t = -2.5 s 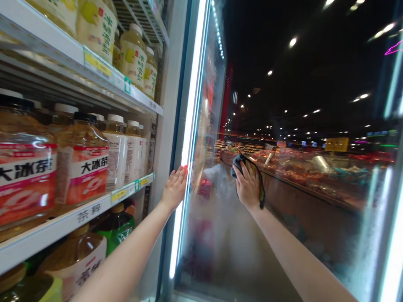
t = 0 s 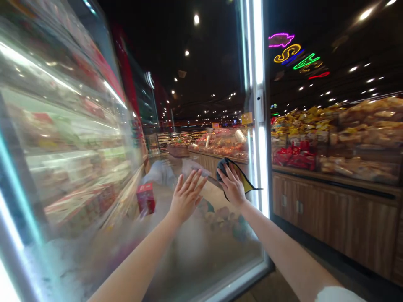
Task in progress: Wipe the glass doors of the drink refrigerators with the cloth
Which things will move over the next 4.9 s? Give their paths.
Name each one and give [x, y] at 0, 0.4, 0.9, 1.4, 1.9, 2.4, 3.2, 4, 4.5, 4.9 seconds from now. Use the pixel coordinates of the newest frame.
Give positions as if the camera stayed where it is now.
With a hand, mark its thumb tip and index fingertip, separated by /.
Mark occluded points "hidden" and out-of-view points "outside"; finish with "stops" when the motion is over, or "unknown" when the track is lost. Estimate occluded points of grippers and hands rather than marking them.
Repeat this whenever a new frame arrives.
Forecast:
gray and yellow cleaning cloth: [233, 175] [242, 169] [254, 160] [252, 178] [250, 189] [236, 188] [229, 198] [183, 221] [156, 228] [142, 224]
left hand: [202, 195]/[207, 177] [211, 192]/[219, 175] [223, 189]/[230, 173] [219, 199]/[227, 181] [212, 204]/[219, 187] unknown
right hand: [224, 178]/[219, 167] [234, 166]/[234, 154] [244, 157]/[248, 144] [245, 177]/[249, 165] [240, 190]/[244, 177] [225, 192]/[225, 178] [215, 200]/[215, 184] [175, 229]/[161, 219] [151, 238]/[131, 230] [135, 238]/[117, 228]

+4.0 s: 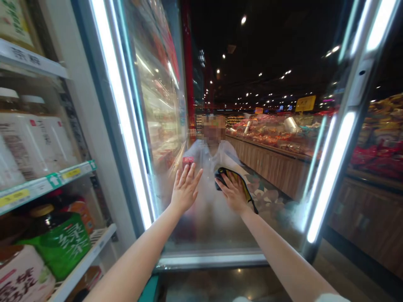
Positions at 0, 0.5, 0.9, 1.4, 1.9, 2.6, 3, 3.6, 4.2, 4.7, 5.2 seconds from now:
gray and yellow cleaning cloth: [234, 185] [213, 183] [204, 177] [186, 181] [176, 186] [176, 185] [174, 202] [183, 198] [221, 193] [243, 202] [254, 206]
left hand: [195, 192]/[201, 171] [180, 199]/[183, 176] [169, 205]/[172, 182] [159, 211]/[164, 188] [152, 217]/[153, 194] [146, 225]/[148, 201] [143, 228]/[149, 205] [151, 228]/[153, 205] [182, 224]/[183, 200] [201, 221]/[202, 200] [209, 216]/[214, 200]
right hand: [226, 188]/[216, 178] [209, 189]/[197, 179] [199, 185]/[189, 174] [181, 190]/[169, 181] [171, 194]/[159, 188] [169, 193]/[157, 190] [163, 211]/[153, 210] [179, 207]/[168, 203] [213, 202]/[204, 192] [230, 202]/[225, 192] [243, 205]/[240, 192]

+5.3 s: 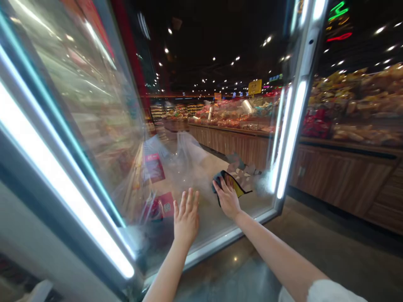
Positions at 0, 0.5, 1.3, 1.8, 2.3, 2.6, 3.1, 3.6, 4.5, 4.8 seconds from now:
gray and yellow cleaning cloth: [227, 186] [234, 182] [251, 172] [251, 169] [246, 168] [260, 175] [267, 159] [267, 173] [267, 173] [264, 182]
left hand: [194, 213]/[198, 193] [202, 207]/[199, 193] [247, 180]/[250, 167] [251, 177]/[259, 165] [248, 178]/[259, 170] [261, 179]/[269, 173] [269, 167]/[278, 157] [272, 182]/[276, 176] [270, 179]/[278, 171] [269, 187]/[274, 182]
right hand: [223, 190]/[215, 180] [229, 187]/[222, 178] [265, 167]/[257, 161] [282, 162]/[264, 160] [296, 164]/[282, 164] [283, 166]/[275, 166] [284, 173]/[276, 167] [293, 170]/[283, 166] [289, 176]/[288, 167] [289, 176]/[286, 167]

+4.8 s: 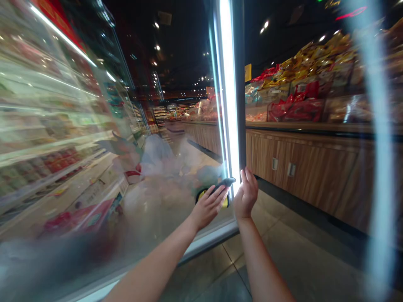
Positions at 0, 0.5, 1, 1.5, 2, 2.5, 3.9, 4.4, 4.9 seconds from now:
gray and yellow cleaning cloth: [214, 192] [204, 195] [184, 203] [165, 206] [136, 222] [118, 239] outside outside outside
left hand: [219, 201]/[228, 193] [206, 202]/[220, 194] [184, 211]/[198, 203] [168, 216]/[178, 204] [139, 234]/[145, 217] [133, 242]/[117, 231] outside outside outside
right hand: [245, 185]/[241, 170] [230, 185]/[221, 172] [207, 191]/[197, 178] [184, 200]/[173, 186] [168, 210]/[151, 198] [144, 230]/[121, 221] [65, 290]/outside outside outside

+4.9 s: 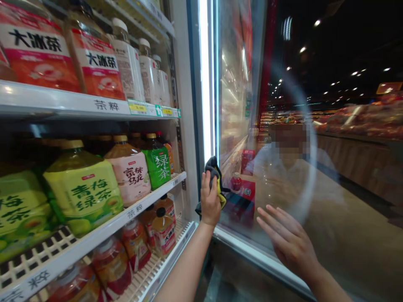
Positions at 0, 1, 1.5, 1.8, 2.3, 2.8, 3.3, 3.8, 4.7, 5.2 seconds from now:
gray and yellow cleaning cloth: [212, 185] [212, 184] [223, 195] [229, 212] [229, 210] [243, 199] [253, 195] [274, 207] [305, 221] [324, 223]
left hand: [211, 192]/[215, 175] [213, 186]/[208, 169] [224, 203]/[222, 184] [234, 211]/[224, 195] [238, 206]/[224, 197] [257, 206]/[244, 192] [269, 198]/[255, 183] [287, 220]/[280, 200] [312, 233]/[322, 217] [333, 237]/[341, 217]
right hand: [273, 229]/[255, 219] [246, 213]/[234, 200] [260, 226]/[246, 214] [263, 227]/[248, 215] [279, 232]/[261, 220] [314, 245]/[292, 230] [345, 251]/[319, 233] [372, 258]/[344, 235] outside outside

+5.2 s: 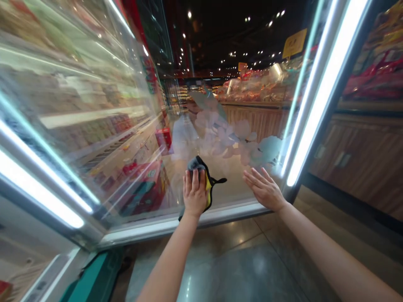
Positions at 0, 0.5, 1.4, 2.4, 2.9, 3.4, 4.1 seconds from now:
gray and yellow cleaning cloth: [198, 181] [214, 179] [239, 174] [252, 181] [246, 187] [271, 174] [268, 178]
left hand: [206, 188]/[205, 172] [218, 187]/[222, 172] [235, 180]/[249, 168] [244, 182]/[259, 173] [236, 184]/[241, 185] [263, 185]/[268, 174] [249, 201]/[256, 188]
right hand: [255, 187]/[241, 179] [269, 191]/[256, 181] [274, 186]/[266, 173] [266, 179]/[257, 168] [271, 185]/[262, 183] [271, 183]/[277, 169] [269, 187]/[268, 176]

